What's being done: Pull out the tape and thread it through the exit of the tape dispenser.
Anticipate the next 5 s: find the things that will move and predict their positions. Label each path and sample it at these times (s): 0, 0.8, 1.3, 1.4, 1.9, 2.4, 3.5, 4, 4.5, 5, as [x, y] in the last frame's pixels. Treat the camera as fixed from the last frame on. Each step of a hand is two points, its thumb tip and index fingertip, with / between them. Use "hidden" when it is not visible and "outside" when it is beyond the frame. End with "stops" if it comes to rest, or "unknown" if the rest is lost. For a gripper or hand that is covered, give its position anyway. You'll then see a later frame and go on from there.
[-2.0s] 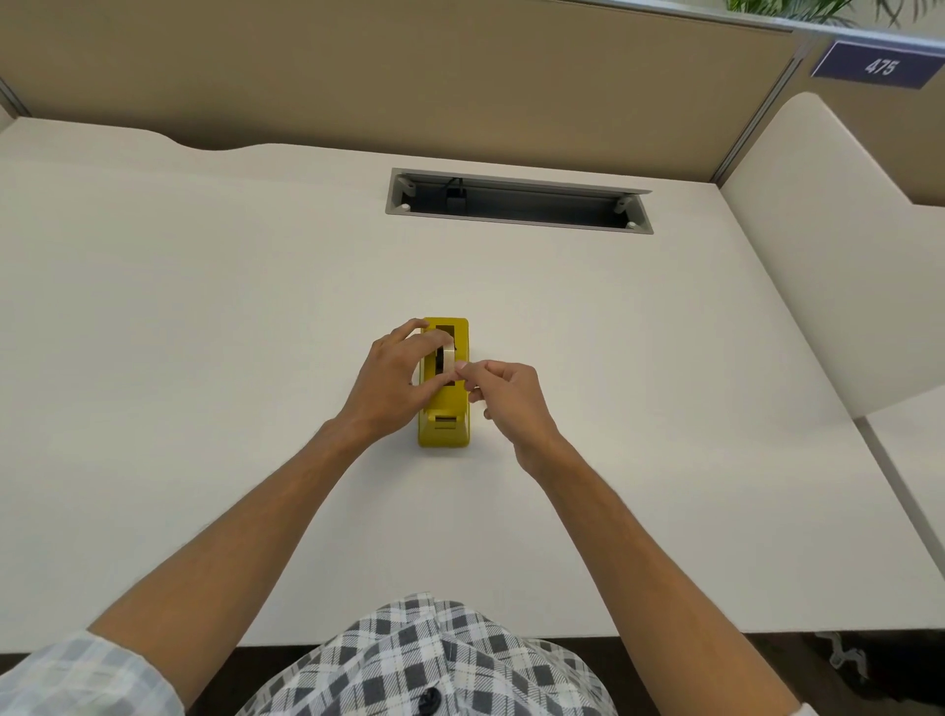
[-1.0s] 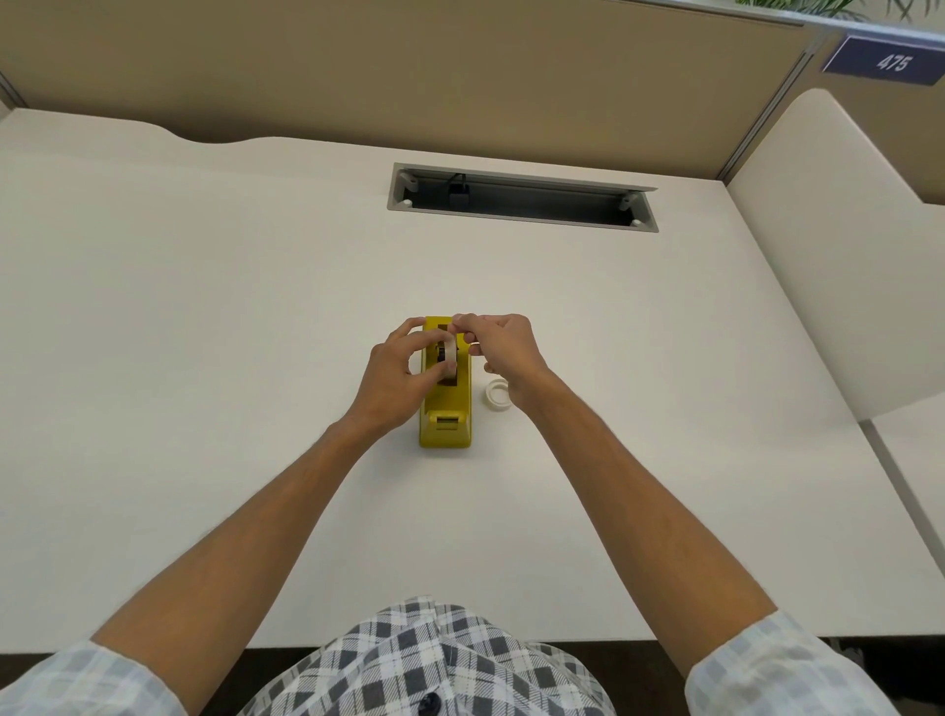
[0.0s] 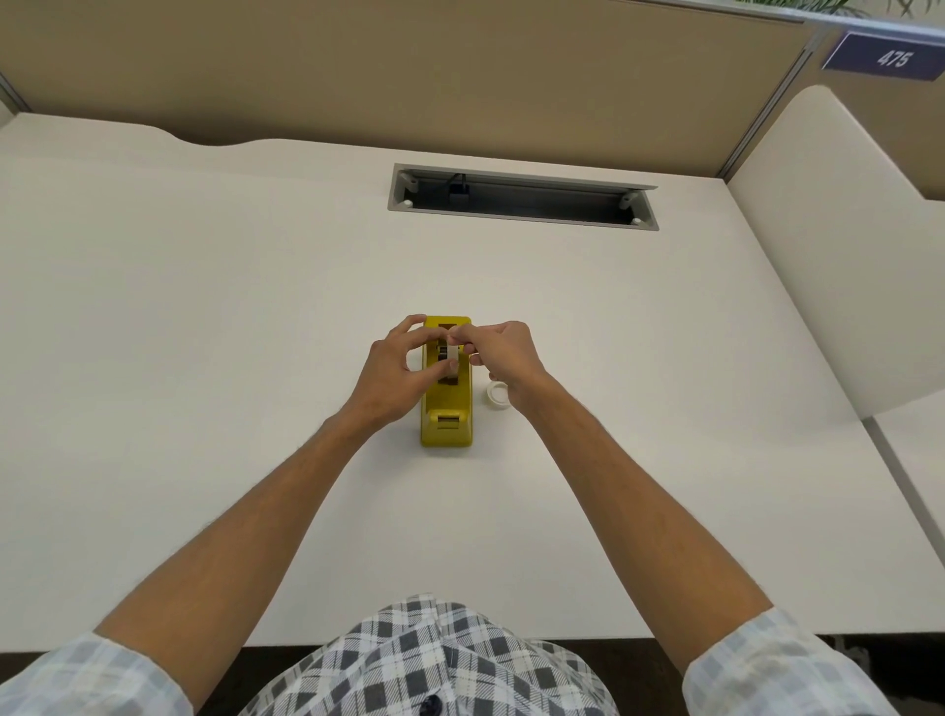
left hand: [455, 359]/[452, 328] [457, 367]/[450, 334] [460, 368]/[449, 332] [461, 367]/[449, 332] [458, 368]/[452, 335] [455, 363]/[449, 332] [453, 366]/[449, 332] [450, 364]/[450, 328] [445, 354]/[448, 328] [434, 364]/[448, 329]
right hand: [451, 336]/[451, 345] [455, 335]/[449, 349] [460, 347]/[454, 352] [459, 351]/[459, 349] [454, 347]/[455, 362] [453, 355]/[451, 370] [451, 349]/[452, 365] [447, 372]/[452, 333] [439, 368]/[447, 335] [444, 362]/[450, 330]

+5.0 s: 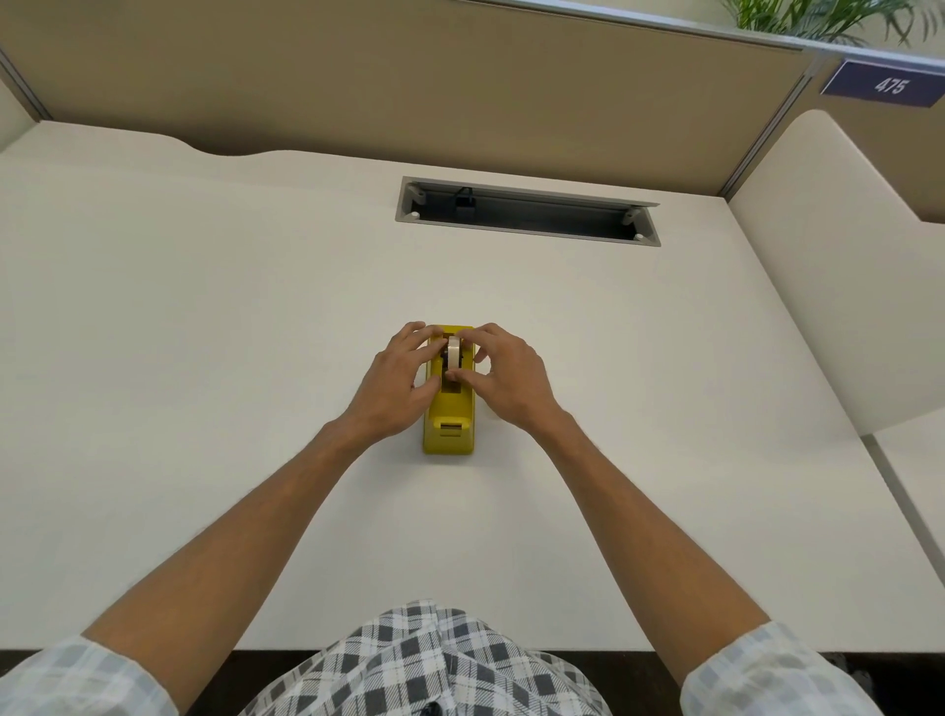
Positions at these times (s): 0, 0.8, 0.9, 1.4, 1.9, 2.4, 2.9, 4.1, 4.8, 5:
left hand: [438, 372]/[453, 338] [460, 361]/[469, 342] [461, 364]/[470, 345] [453, 364]/[465, 346] [481, 381]/[463, 338] [473, 374]/[464, 326] [455, 373]/[456, 328] [444, 375]/[452, 341] [451, 380]/[455, 348] [454, 378]/[456, 349]
right hand: [447, 370]/[454, 339] [452, 349]/[475, 339] [460, 346]/[473, 328] [469, 364]/[469, 352] [468, 363]/[474, 353] [461, 357]/[471, 353] [446, 351]/[459, 358] [451, 354]/[465, 364] [454, 365]/[459, 359] [455, 364]/[458, 361]

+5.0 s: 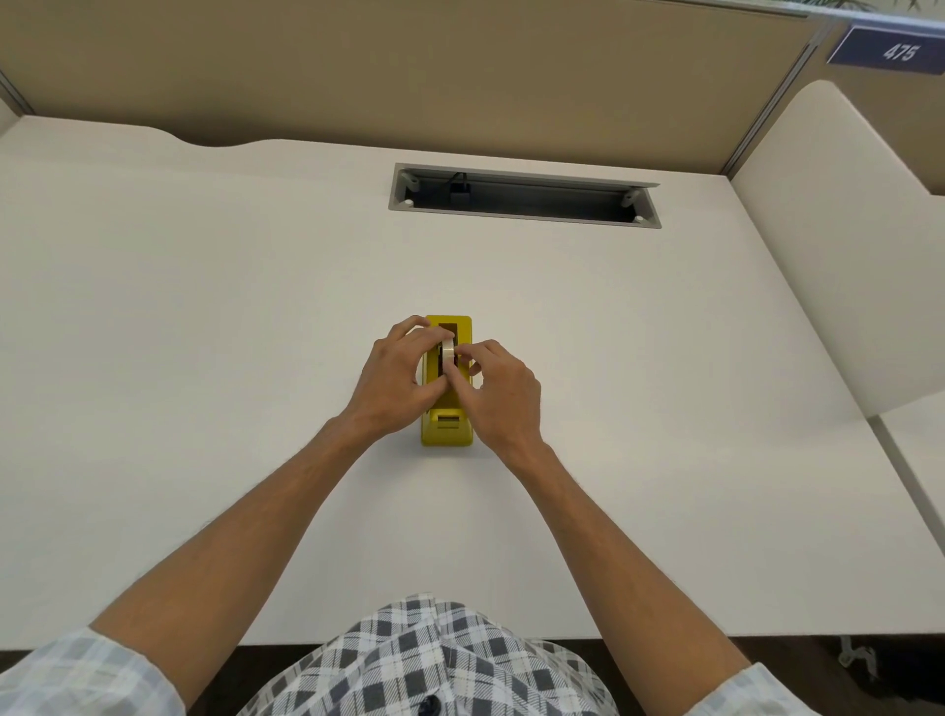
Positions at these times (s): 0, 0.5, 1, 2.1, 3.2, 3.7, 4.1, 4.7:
left hand: [450, 369]/[452, 339] [451, 366]/[452, 339] [452, 364]/[455, 339] [435, 378]/[441, 328] [436, 377]/[439, 325] [433, 377]/[426, 333] [435, 424]/[430, 400] [445, 432]/[439, 405]
right hand: [450, 355]/[454, 352] [451, 349]/[452, 348] [456, 348]/[456, 350] [453, 368]/[458, 367] [452, 422]/[454, 422] [451, 436]/[455, 435] [448, 437]/[455, 429] [461, 444]/[464, 434]

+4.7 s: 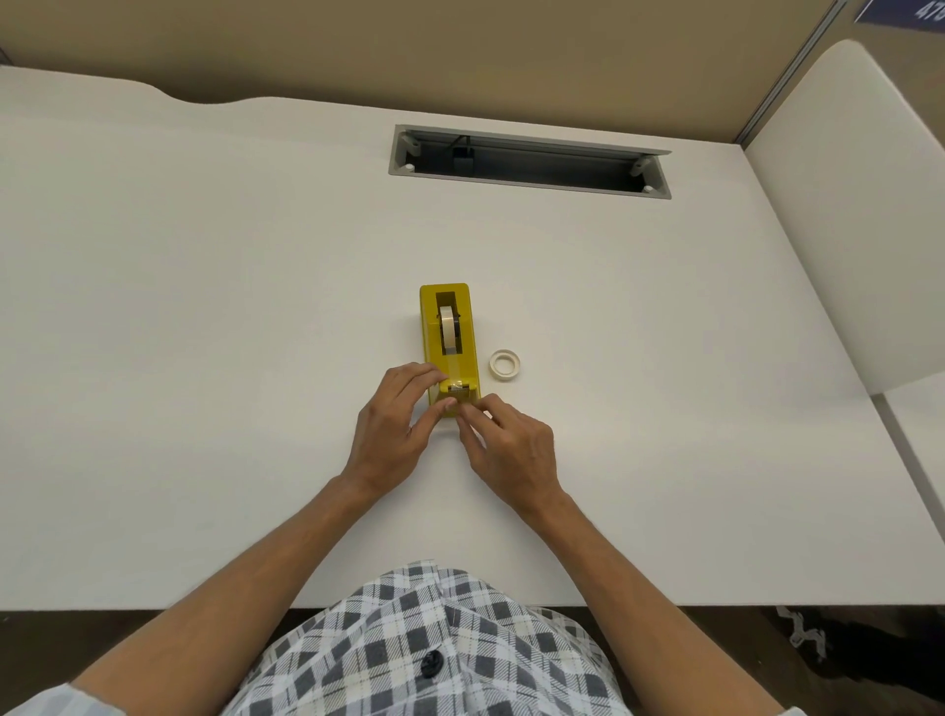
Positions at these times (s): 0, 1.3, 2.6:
right hand: [462, 415]/[465, 405] [450, 358]/[450, 367] [456, 376]/[457, 370]

